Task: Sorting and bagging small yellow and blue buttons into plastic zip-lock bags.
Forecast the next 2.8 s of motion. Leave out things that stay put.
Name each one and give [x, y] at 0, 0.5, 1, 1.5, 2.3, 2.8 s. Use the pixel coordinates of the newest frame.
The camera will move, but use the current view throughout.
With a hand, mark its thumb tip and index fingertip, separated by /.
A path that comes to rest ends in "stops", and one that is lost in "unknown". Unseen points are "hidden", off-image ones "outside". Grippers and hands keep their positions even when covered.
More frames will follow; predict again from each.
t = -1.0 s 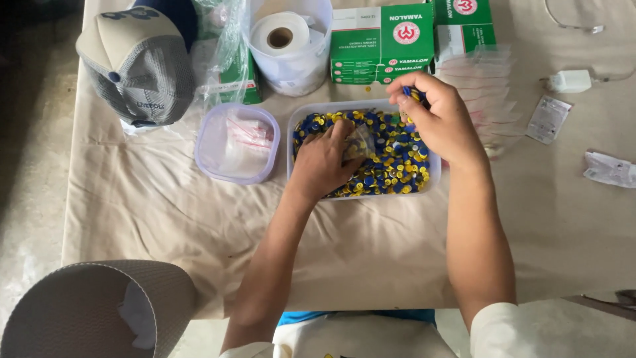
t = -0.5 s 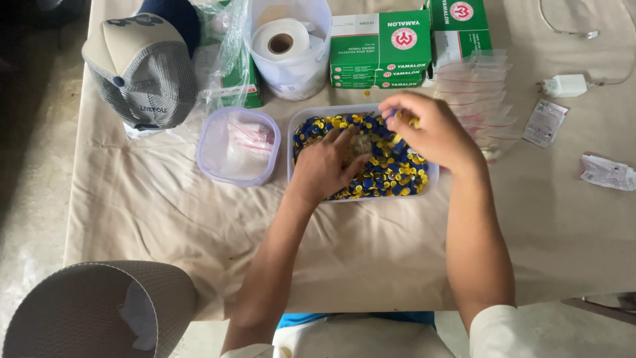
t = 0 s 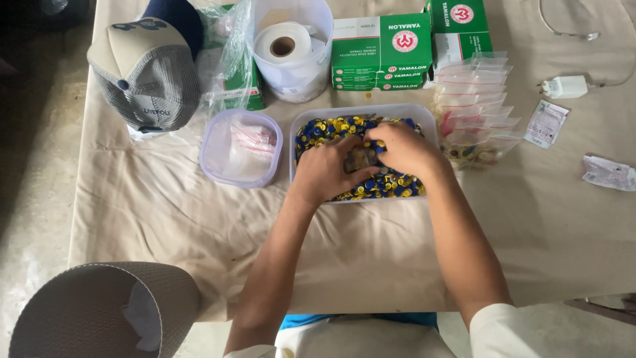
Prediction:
small clear plastic container: [359, 159] [353, 157] [355, 149] [339, 128] [353, 141] [352, 140]
handful of yellow and blue buttons: [377, 145] [387, 132] [380, 128] [406, 102] [379, 121] [379, 116]
left hand: [371, 170]/[360, 146] [356, 149]/[359, 140] [363, 154]/[357, 129] [347, 137]/[344, 106] [363, 156]/[365, 123] [366, 154]/[366, 136]
right hand: [380, 153]/[366, 138] [383, 137]/[371, 120] [376, 127]/[364, 119] [403, 96]/[397, 85] [410, 105]/[376, 97] [406, 116]/[372, 103]

